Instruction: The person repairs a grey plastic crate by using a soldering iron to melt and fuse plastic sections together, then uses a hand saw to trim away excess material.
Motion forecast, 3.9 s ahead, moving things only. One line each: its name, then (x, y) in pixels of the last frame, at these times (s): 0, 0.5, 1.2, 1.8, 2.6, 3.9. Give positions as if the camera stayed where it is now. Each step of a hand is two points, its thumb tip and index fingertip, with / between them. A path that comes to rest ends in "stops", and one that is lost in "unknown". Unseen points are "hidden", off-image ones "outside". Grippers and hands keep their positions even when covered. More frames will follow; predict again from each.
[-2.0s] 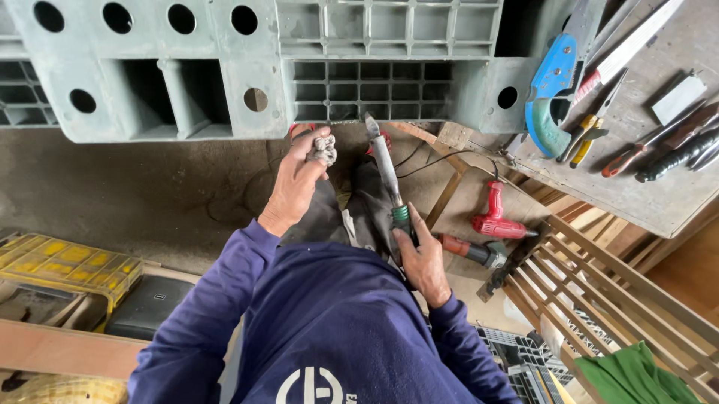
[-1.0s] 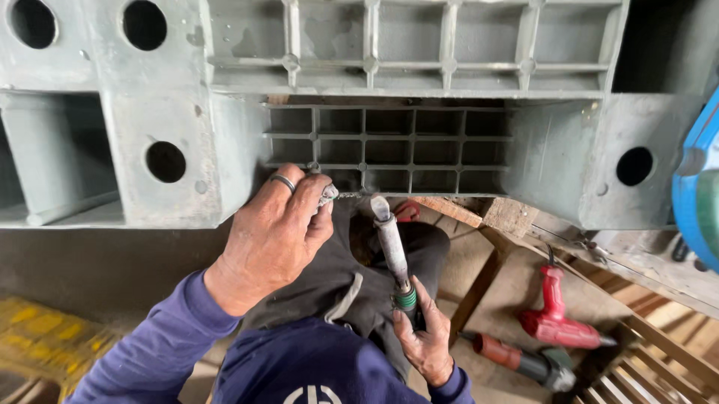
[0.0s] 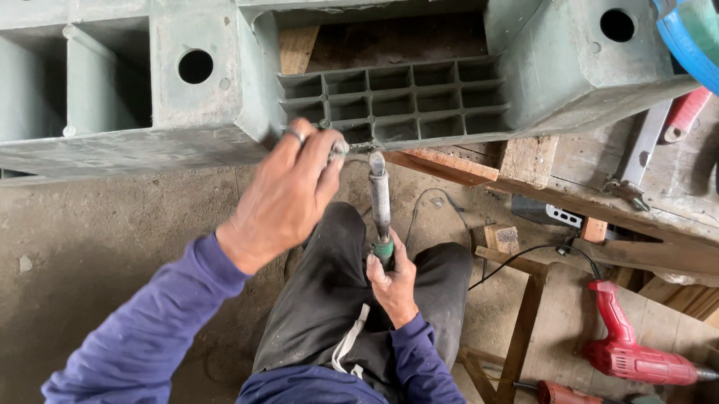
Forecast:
soldering iron with green collar: (382, 228) (401, 224) (408, 223) (403, 226) (391, 231) (387, 238)
crumpled grey-white rag: (338, 149) (315, 211) (392, 252) (384, 250) (371, 255) (365, 264)
left hand: (338, 167)/(334, 143) (318, 219)/(321, 199) (416, 259)/(409, 250) (406, 255)/(401, 246) (393, 260)/(385, 252) (387, 267)/(379, 257)
right hand: (372, 254)/(387, 228) (393, 247)/(412, 221) (405, 245)/(424, 216) (395, 245)/(416, 219) (381, 254)/(397, 228) (375, 259)/(393, 233)

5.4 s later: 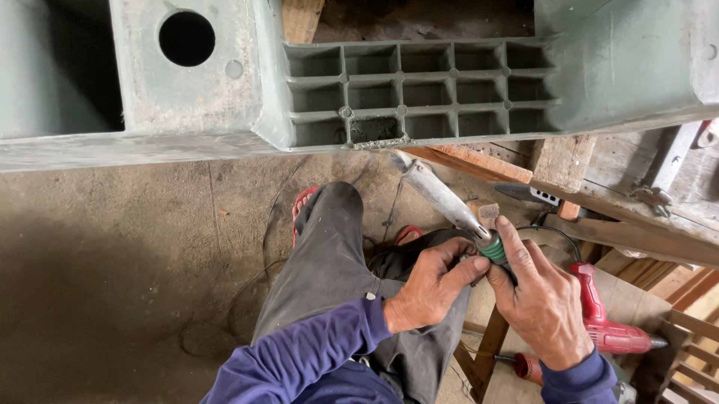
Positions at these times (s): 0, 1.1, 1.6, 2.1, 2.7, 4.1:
soldering iron with green collar: (475, 228) (479, 231) (482, 233) (491, 232) (453, 223) (422, 214)
left hand: (481, 263)/(483, 265) (484, 261)/(485, 268) (488, 261)/(493, 265) (496, 261)/(500, 262) (458, 250)/(457, 252) (426, 238)/(424, 231)
right hand: (492, 268)/(505, 216) (494, 268)/(508, 216) (498, 269)/(514, 217) (502, 268)/(523, 216) (466, 255)/(480, 208) (428, 238)/(442, 201)

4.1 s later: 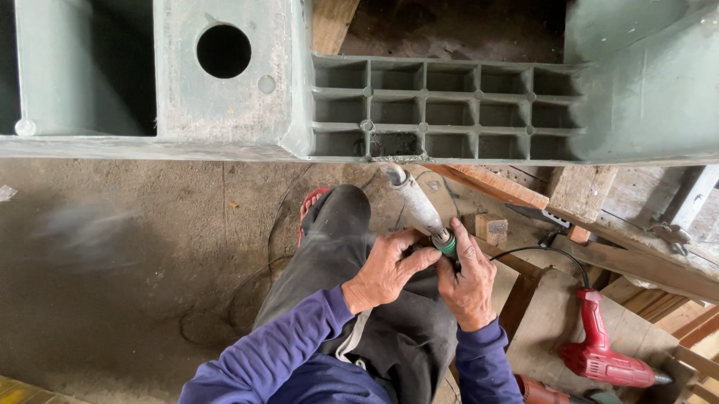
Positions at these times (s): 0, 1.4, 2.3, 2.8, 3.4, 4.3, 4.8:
soldering iron with green collar: (435, 229) (362, 285) (380, 260) (430, 237) (453, 241) (478, 241) (450, 237)
crumpled grey-white rag: hidden (316, 306) (316, 300) (289, 236) (397, 66) (413, 64) (409, 60)
left hand: (437, 255)/(435, 246) (350, 316)/(336, 319) (316, 285)/(322, 285) (307, 248)/(291, 215) (383, 106)/(441, 69) (386, 109)/(434, 70) (379, 98)/(432, 69)
right hand: (438, 253)/(456, 218) (351, 350)/(367, 289) (369, 305)/(387, 266) (428, 265)/(451, 229) (451, 267)/(476, 231) (475, 264)/(504, 231) (444, 260)/(470, 234)

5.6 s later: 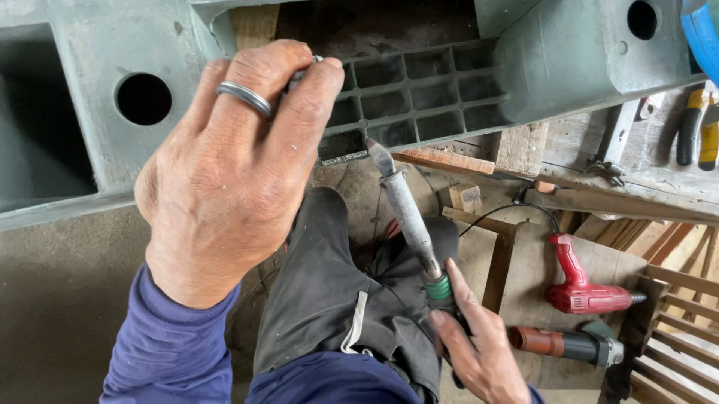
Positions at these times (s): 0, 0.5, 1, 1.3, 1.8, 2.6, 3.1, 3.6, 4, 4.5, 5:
soldering iron with green collar: (430, 265) (449, 266) (394, 237) (430, 231) (452, 220) (454, 222) (445, 225) (472, 214) (466, 227) (403, 259) (388, 235)
crumpled grey-white rag: (301, 74) (300, 89) (312, 91) (309, 82) (313, 82) (317, 79) (313, 81) (317, 81) (318, 83) (322, 92) (317, 94)
left hand: (293, 107)/(315, 71) (303, 118)/(317, 67) (310, 124)/(322, 82) (303, 120)/(326, 80) (291, 129)/(328, 87) (297, 123)/(329, 86) (296, 124)/(325, 92) (297, 127)/(328, 88) (300, 128)/(329, 94) (307, 134)/(333, 101) (304, 140)/(334, 97)
right hand: (437, 314)/(450, 260) (463, 324)/(476, 262) (392, 265)/(407, 231) (430, 257)/(449, 221) (454, 243)/(473, 205) (455, 246)/(476, 209) (444, 250)/(466, 217) (479, 236)/(496, 201) (466, 256)/(489, 218) (398, 298)/(417, 256) (380, 260)/(394, 229)

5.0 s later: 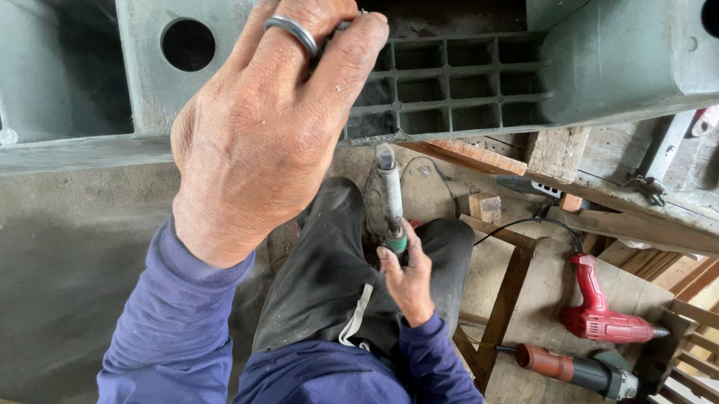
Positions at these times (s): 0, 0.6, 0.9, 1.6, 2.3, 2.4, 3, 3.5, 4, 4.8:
soldering iron with green collar: (394, 224) (416, 217) (394, 228) (374, 284) (401, 266) (403, 266) (408, 270) (443, 271) (448, 261) (420, 292)
crumpled grey-white rag: (344, 26) (334, 26) (329, 31) (355, 130) (370, 184) (383, 197) (359, 180) (336, 165) (310, 184) (281, 206)
left hand: (324, 80)/(361, 28) (315, 81)/(348, 27) (310, 85)/(342, 28) (341, 134)/(347, 85) (365, 196)/(379, 175) (371, 202)/(391, 185) (389, 162)/(395, 147) (328, 171)/(330, 140) (336, 146)/(343, 118) (290, 206)/(293, 189)
right hand: (383, 250)/(400, 220) (413, 244)/(436, 206) (388, 259)/(408, 221) (366, 333)/(371, 291) (389, 299)/(400, 269) (389, 298)/(401, 269) (394, 301)/(407, 272) (452, 333)/(467, 279) (468, 343)/(482, 284) (443, 373)/(452, 315)

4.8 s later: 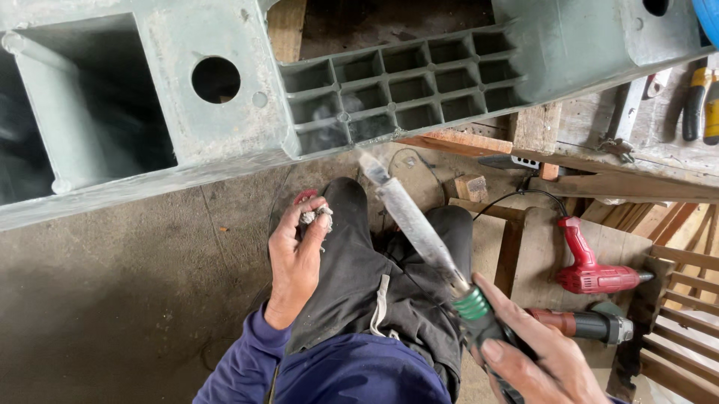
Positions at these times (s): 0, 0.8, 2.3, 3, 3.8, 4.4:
soldering iron with green collar: (455, 279) (428, 277) (460, 242) (444, 217) (438, 215) (463, 210)
crumpled grey-white rag: (317, 218) (319, 212) (369, 191) (340, 208) (336, 202) (353, 195)
left hand: (325, 216)/(325, 201) (326, 226)/(316, 193) (366, 191)/(366, 179) (346, 221)/(336, 197) (343, 215)/(332, 193) (360, 208)/(348, 182)
right hand: (490, 349)/(487, 296) (447, 336)/(451, 284) (468, 275)/(481, 238) (455, 243)/(465, 209) (448, 241)/(458, 207) (471, 234)/(485, 203)

